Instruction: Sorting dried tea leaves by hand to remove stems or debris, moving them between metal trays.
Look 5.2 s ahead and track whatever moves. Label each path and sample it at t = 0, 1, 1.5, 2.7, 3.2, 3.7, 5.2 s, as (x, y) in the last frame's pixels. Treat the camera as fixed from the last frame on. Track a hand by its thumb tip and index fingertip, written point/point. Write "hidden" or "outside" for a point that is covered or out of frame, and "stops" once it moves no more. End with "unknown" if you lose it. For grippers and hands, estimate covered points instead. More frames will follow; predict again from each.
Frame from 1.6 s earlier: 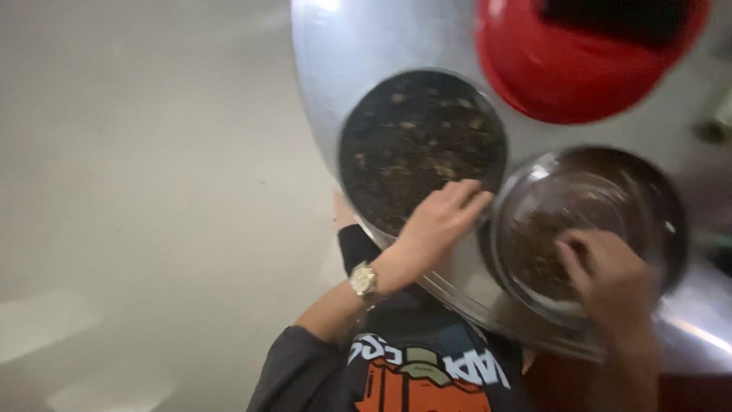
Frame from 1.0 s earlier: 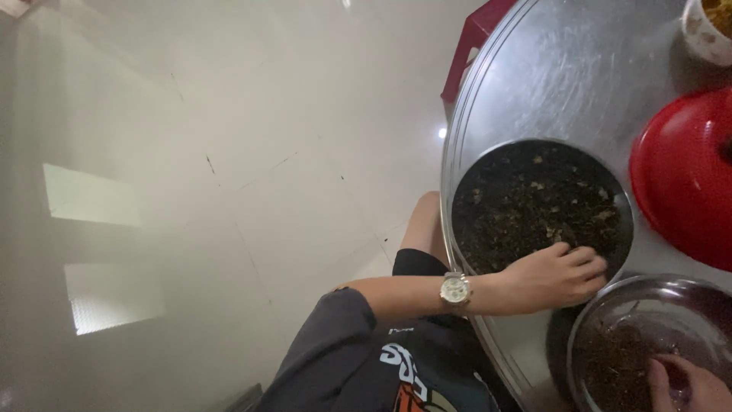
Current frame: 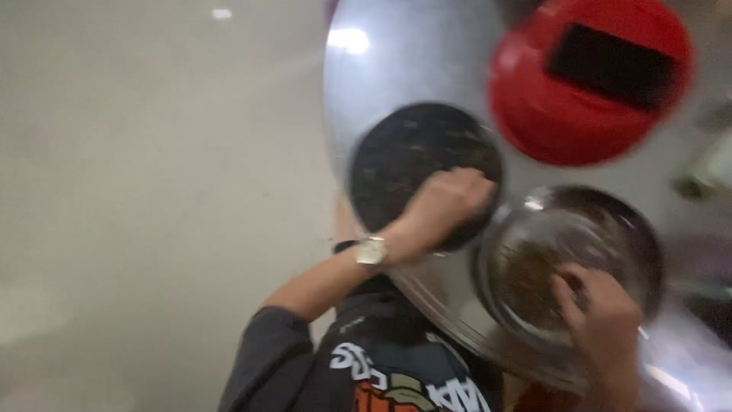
pile of dark dried tea leaves: (421, 162) (402, 169) (411, 168) (413, 159) stops
left hand: (476, 196)/(476, 199) (447, 135)/(440, 129) (441, 132)/(429, 134) (427, 174)/(437, 164) (485, 264)/(499, 256) (406, 234)/(396, 213) (405, 164)/(416, 104)
right hand: (558, 280)/(562, 270) (531, 260)/(539, 255) (524, 249)/(530, 244) (510, 246)/(516, 241) (496, 256)/(498, 254) (526, 264)/(538, 245) (416, 162)/(418, 123)

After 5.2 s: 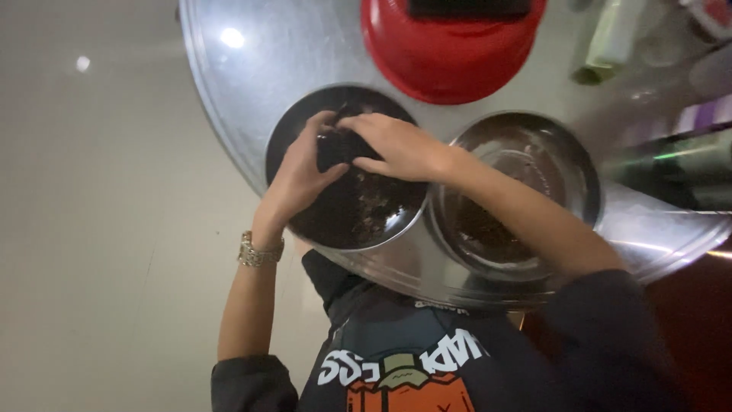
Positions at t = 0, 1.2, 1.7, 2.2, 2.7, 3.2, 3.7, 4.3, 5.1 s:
left hand: (347, 170)/(331, 109) (352, 201)/(344, 197) (350, 187)/(343, 185) (344, 182)/(336, 186) (339, 179)/(340, 183) (353, 187)/(343, 177) (349, 184)/(347, 186) (461, 235)/(461, 229) (268, 182)/(286, 161)
right hand: (355, 163)/(342, 126) (359, 159)/(364, 150) (357, 143)/(364, 140) (353, 158)/(355, 155) (353, 182)/(356, 178) (477, 188)/(477, 183) (502, 208)/(502, 198) (462, 240)/(464, 230) (520, 224)/(522, 215)

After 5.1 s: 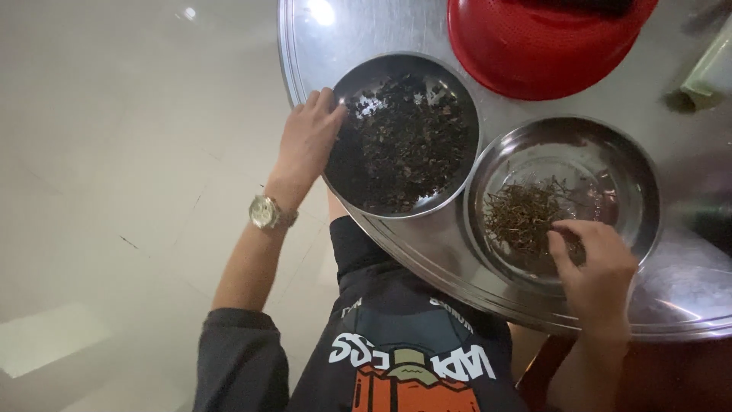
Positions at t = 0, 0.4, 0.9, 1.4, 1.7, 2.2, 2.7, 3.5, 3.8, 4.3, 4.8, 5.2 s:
left hand: (317, 133)/(338, 117) (327, 139)/(342, 123) (361, 150)/(369, 131) (505, 223)/(515, 226) (425, 178)/(427, 174) (405, 152)/(400, 155) (404, 139)/(399, 137) (514, 230)/(524, 219) (413, 187)/(400, 186) (359, 170)/(355, 166) (360, 169)/(351, 168) (350, 166)/(350, 169)
right hand: (551, 234)/(557, 226) (535, 237)/(539, 228) (528, 229)/(532, 226) (510, 230)/(518, 232) (541, 230)/(545, 226) (536, 234)/(541, 227) (528, 228)/(532, 223) (547, 237)/(547, 234) (547, 221)/(552, 219) (463, 191)/(468, 175) (421, 177)/(424, 168) (403, 148)/(403, 150)

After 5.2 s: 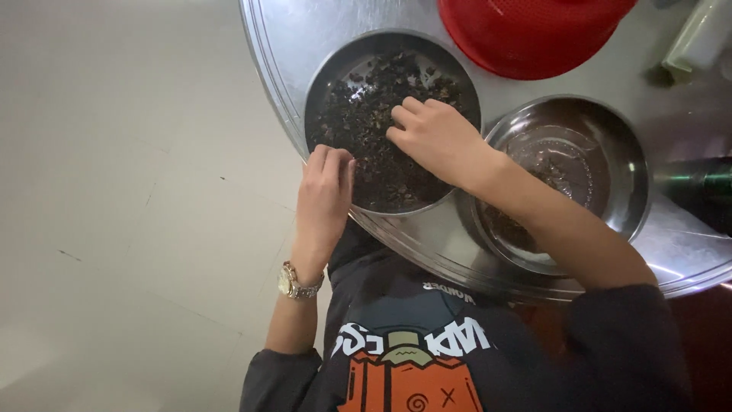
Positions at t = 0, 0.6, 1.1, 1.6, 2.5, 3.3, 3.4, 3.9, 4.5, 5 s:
pile of dark dried tea leaves: (387, 126) (388, 127) (389, 127) (388, 126) (403, 131) (396, 132) (396, 133) (395, 130) (403, 130) (403, 129)
left hand: (352, 161)/(352, 164) (347, 171)/(346, 172) (346, 173)/(346, 173) (347, 177)/(349, 173) (393, 162)/(394, 116) (362, 145)/(392, 125) (359, 144)/(388, 122) (379, 128)/(379, 115) (368, 122)/(385, 118) (373, 117)/(373, 124)
right hand: (404, 136)/(406, 139) (396, 141)/(396, 137) (398, 154)/(399, 145) (401, 143)/(405, 137) (560, 191)/(562, 180) (412, 81)/(397, 81) (410, 82)/(396, 82) (426, 110)/(434, 104) (556, 187)/(558, 181) (552, 199)/(556, 190)

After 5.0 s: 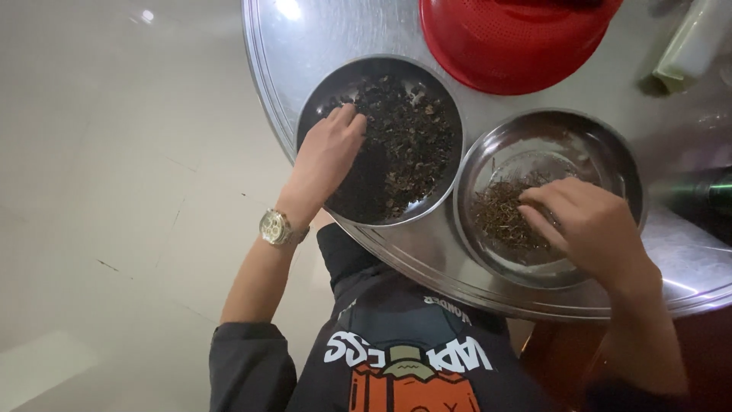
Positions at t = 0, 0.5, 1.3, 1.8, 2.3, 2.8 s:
left hand: (354, 134)/(353, 141) (369, 171)/(368, 169) (330, 132)/(332, 129) (332, 136)/(334, 128) (324, 132)/(330, 136) (351, 157)/(351, 151)
right hand: (522, 208)/(527, 200) (396, 177)/(406, 163) (414, 188)/(412, 177) (448, 183)/(450, 172) (405, 106)/(410, 99) (392, 113)/(401, 101)

